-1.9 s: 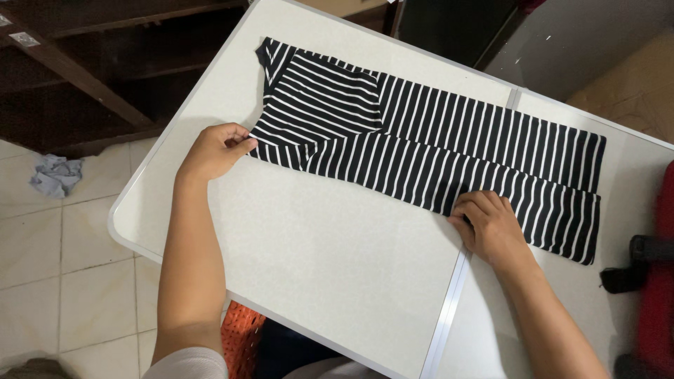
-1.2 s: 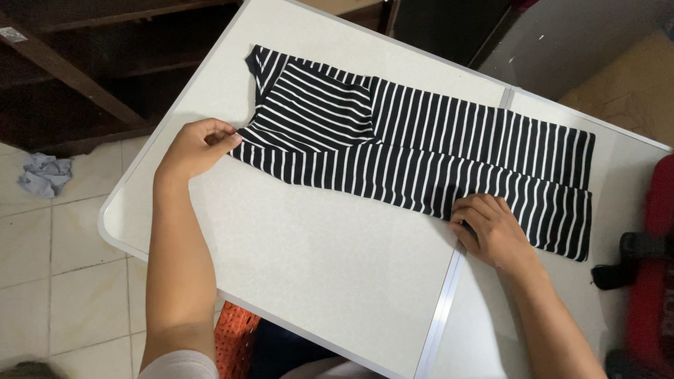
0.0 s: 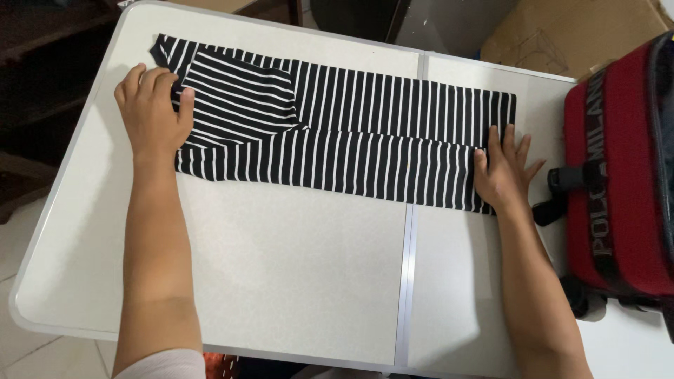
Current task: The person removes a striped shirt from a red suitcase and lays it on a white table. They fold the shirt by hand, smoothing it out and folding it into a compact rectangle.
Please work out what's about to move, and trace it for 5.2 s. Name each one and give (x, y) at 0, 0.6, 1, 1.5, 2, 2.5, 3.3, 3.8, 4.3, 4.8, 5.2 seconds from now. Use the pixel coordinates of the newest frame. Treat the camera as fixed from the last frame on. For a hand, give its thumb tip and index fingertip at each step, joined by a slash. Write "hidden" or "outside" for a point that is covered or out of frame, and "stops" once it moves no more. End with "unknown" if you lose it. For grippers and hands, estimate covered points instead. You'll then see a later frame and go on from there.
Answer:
black and white striped shirt: (337, 131) (317, 128) (310, 134) (311, 127) (309, 127) (337, 133) (345, 146) (338, 141) (334, 108) (314, 112) (319, 105)
left hand: (192, 88)/(180, 79) (388, 108)/(382, 81) (386, 115)/(374, 86) (384, 117)/(375, 85) (381, 114)/(377, 81) (314, 158)/(291, 115) (220, 132)/(184, 100) (269, 165)/(226, 117) (272, 169)/(225, 129) (297, 198)/(289, 152) (303, 208)/(291, 151)
right hand: (478, 153)/(495, 130) (372, 118)/(379, 82) (444, 115)/(470, 85) (453, 112)/(487, 87) (438, 155)/(459, 119) (452, 159)/(473, 127) (475, 179)/(505, 153) (277, 170)/(261, 135) (239, 120)/(228, 78) (204, 139)/(181, 117) (205, 93)/(185, 57)

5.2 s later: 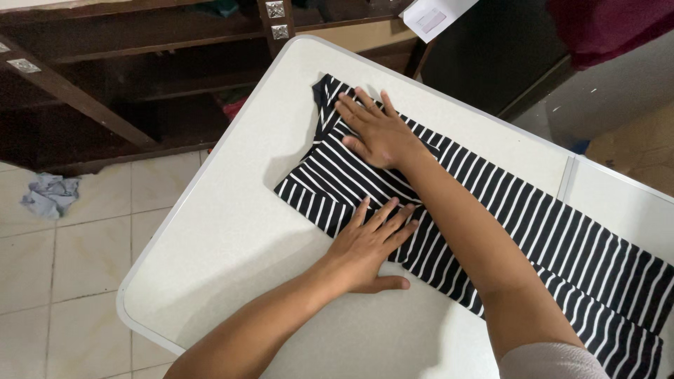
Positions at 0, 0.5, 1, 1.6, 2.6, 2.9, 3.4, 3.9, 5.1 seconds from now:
black and white striped shirt: (463, 189) (468, 203) (471, 205) (460, 205) (454, 226) (452, 230) (471, 229) (449, 238) (465, 231)
left hand: (411, 289)/(414, 222) (404, 293)/(414, 223) (406, 296)/(415, 225) (406, 294)/(415, 222) (405, 294)/(415, 227) (404, 293)/(415, 227) (388, 228)/(366, 172) (384, 232)/(364, 174) (331, 206)/(320, 158)
right hand: (346, 137)/(341, 100) (369, 132)/(391, 119) (378, 112)/(396, 108) (328, 181)/(317, 140) (435, 154)/(443, 152) (436, 155)/(444, 147) (394, 183)/(388, 158) (416, 177)/(426, 138) (599, 275)/(628, 243)

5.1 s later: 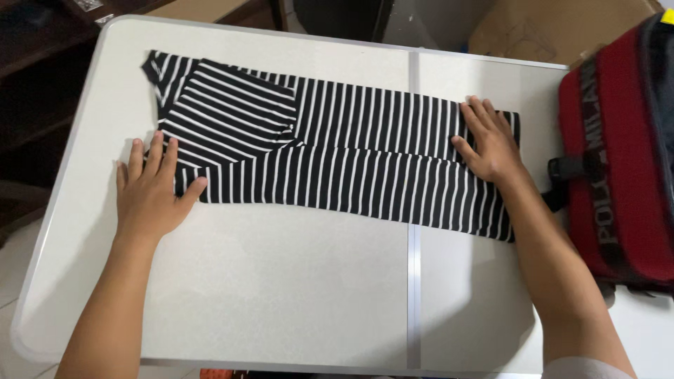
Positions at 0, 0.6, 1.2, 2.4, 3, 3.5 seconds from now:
black and white striped shirt: (335, 149) (343, 136) (335, 159) (340, 158) stops
left hand: (203, 180)/(171, 141) (134, 71)/(129, 82) (163, 66)/(151, 66) (149, 61)/(142, 62) (140, 58)/(132, 72) (119, 33)/(104, 38)
right hand: (453, 138)/(465, 103) (273, 165)/(270, 126) (249, 184)/(235, 150) stops

